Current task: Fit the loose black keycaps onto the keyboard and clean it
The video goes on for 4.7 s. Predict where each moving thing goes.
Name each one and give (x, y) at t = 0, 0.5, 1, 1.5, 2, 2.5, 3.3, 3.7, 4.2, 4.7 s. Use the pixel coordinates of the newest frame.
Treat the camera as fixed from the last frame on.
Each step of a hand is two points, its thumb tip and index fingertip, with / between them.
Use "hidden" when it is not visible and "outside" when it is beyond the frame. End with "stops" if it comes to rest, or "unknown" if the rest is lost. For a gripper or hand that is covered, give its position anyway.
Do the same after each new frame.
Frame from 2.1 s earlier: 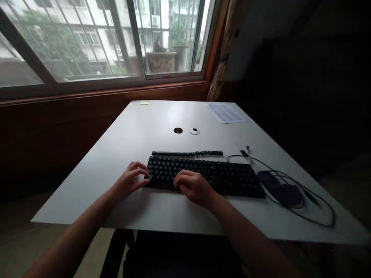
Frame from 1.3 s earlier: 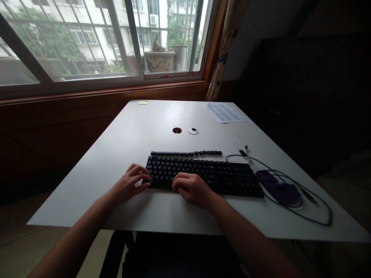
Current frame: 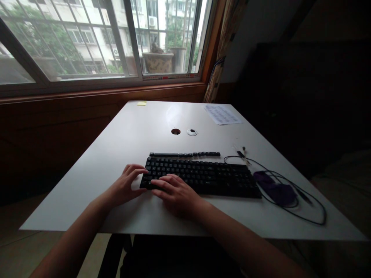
small black keycap: (152, 154) (152, 154) (152, 154) (152, 154) (152, 154) (152, 154) (151, 153) (150, 153) (155, 178) (156, 184)
left hand: (145, 187)/(148, 173) (145, 187)/(148, 168) (145, 187)/(149, 169) (145, 188)/(149, 169) (145, 188)/(149, 169) (144, 185)/(146, 166) (152, 154)/(152, 153) (151, 154)/(150, 154) (155, 180)/(156, 178) (154, 186)/(156, 183)
right hand: (164, 199)/(152, 193) (161, 202)/(150, 194) (161, 208)/(149, 206) (161, 204)/(151, 196) (163, 203)/(152, 199) (164, 212)/(164, 216) (189, 177)/(183, 184) (193, 176)/(186, 182) stops

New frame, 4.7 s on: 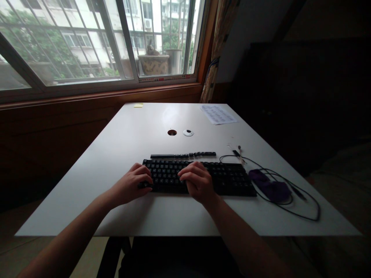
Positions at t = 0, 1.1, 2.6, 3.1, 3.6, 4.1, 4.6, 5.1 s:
left hand: (150, 187)/(152, 185) (144, 164)/(148, 160) stops
right hand: (187, 176)/(182, 183) (177, 187)/(174, 193) (163, 203)/(152, 192) (163, 203)/(151, 195) (165, 204)/(151, 195) (164, 204)/(152, 200) stops

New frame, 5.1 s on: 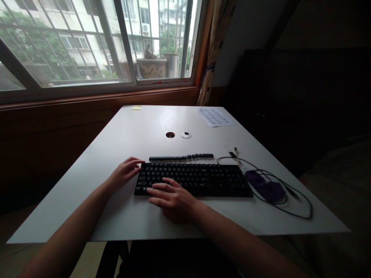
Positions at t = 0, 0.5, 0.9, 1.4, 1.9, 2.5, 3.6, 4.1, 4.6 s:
long black spacebar keycap: (161, 158) (161, 158) (161, 158) (161, 158) (162, 158) (162, 156) (172, 185) (171, 187) (169, 190)
left hand: (142, 168)/(146, 163) (142, 168)/(145, 163) (142, 168)/(145, 163) (146, 162)/(148, 161) (160, 159)/(161, 157) (159, 159)/(158, 158) (157, 192)/(160, 190) stops
right hand: (163, 207)/(150, 202) (163, 206)/(150, 201) (162, 205)/(151, 201) (178, 181)/(169, 175) (195, 165)/(188, 162) (190, 165)/(183, 161) (185, 178)/(183, 178) (183, 182)/(182, 182) (181, 190)/(178, 186)

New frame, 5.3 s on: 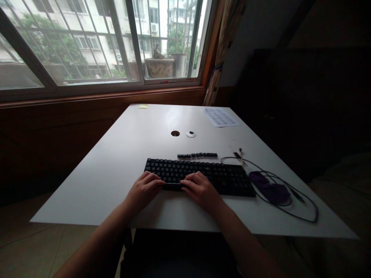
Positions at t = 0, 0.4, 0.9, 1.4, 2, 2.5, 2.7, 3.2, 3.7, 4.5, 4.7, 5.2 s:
left hand: (162, 186)/(165, 184) (162, 185)/(165, 181) (161, 185)/(164, 183) (162, 184)/(164, 181) (162, 186)/(164, 184) (161, 186)/(165, 184) (161, 185)/(164, 183) (161, 185)/(164, 182) (162, 186)/(164, 184) (162, 188)/(163, 188) (161, 187)/(162, 188) (151, 176)/(152, 167)

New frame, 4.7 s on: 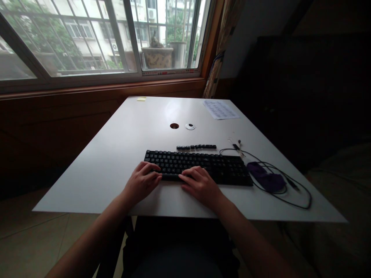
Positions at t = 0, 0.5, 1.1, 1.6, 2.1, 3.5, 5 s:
left hand: (160, 177)/(161, 178) (150, 168)/(151, 158) (150, 168)/(151, 159) (150, 169)/(151, 160) (150, 168)/(151, 160) (151, 153)/(151, 152) (178, 147)/(176, 147)
right hand: (183, 185)/(179, 176) (185, 184)/(176, 178) (185, 186)/(176, 181) (182, 188)/(172, 180) (181, 191)/(171, 180) (183, 194)/(174, 181) (220, 182)/(215, 174)

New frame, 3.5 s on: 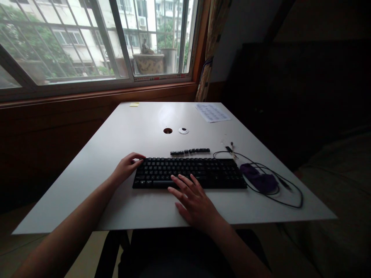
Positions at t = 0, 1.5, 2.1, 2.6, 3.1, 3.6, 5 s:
small black keycap: (173, 154) (172, 151) (186, 181) stops
left hand: (144, 160)/(145, 159) (172, 153)/(170, 152) (184, 185)/(185, 182) stops
right hand: (178, 201)/(169, 189) (215, 187)/(209, 178) (215, 187)/(209, 179) (212, 188)/(206, 182) (212, 188)/(206, 183) (212, 188)/(206, 184) (199, 192)/(188, 182)

